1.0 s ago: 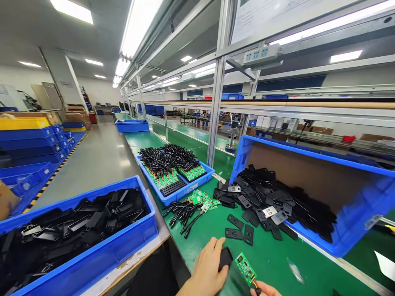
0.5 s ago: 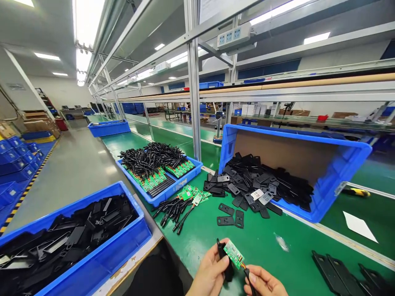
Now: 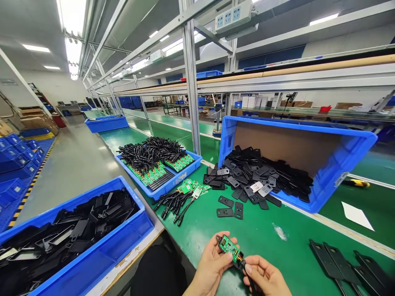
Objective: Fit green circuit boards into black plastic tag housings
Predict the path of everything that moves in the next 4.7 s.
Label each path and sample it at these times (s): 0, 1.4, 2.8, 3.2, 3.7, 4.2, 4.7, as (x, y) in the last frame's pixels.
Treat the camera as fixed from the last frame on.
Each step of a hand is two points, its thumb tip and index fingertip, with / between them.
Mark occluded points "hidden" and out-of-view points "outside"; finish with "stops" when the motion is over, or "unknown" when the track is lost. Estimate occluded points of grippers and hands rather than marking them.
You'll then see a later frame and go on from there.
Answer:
green circuit board with black cable: (230, 248) (233, 252) (230, 256) (229, 255) (232, 258) (237, 271) (234, 263)
black tag housing with loop: (229, 249) (224, 247) (230, 257) (230, 256) (232, 260) (237, 270) (234, 265)
left hand: (233, 254)/(228, 234) (228, 247)/(227, 235) (231, 247)/(229, 240) (233, 248)/(230, 238) (238, 254)/(238, 246) (240, 276)/(249, 279) (238, 266)/(241, 257)
right hand: (245, 265)/(244, 265) (245, 264)/(248, 282) (238, 271)/(244, 294) (238, 268)/(245, 293) (240, 269)/(246, 286) (248, 271)/(240, 268) (253, 256)/(253, 266)

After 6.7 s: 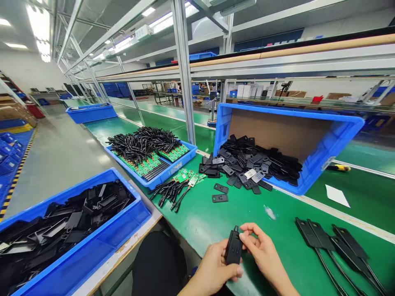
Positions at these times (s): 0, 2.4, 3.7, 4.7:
green circuit board with black cable: hidden (251, 217) (236, 226) (232, 227)
left hand: (242, 273)/(244, 250) (221, 186)/(221, 176) (237, 224)/(236, 213) (236, 220)/(233, 216)
right hand: (241, 232)/(240, 229) (258, 224)/(251, 219) (248, 240)/(242, 229) (241, 239)/(242, 255)

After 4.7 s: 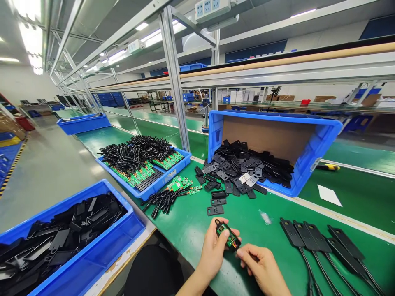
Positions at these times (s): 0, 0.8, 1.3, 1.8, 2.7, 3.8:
green circuit board with black cable: (227, 235) hidden hidden (230, 249) (206, 234) hidden
black tag housing with loop: (228, 236) hidden hidden (231, 248) (206, 233) (227, 250)
flat black tag cover: (215, 210) (215, 210) (215, 210) (215, 210) (214, 209) (228, 249)

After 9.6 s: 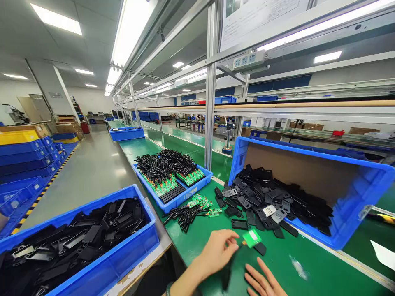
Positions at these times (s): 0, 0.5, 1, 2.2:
green circuit board with black cable: (251, 238) (252, 253) (252, 270) (245, 279)
black tag housing with loop: (239, 224) (235, 237) (244, 264) (244, 278)
left hand: (231, 239)/(236, 234) (235, 244)/(236, 237) (244, 261)/(248, 261) (247, 272)/(244, 262)

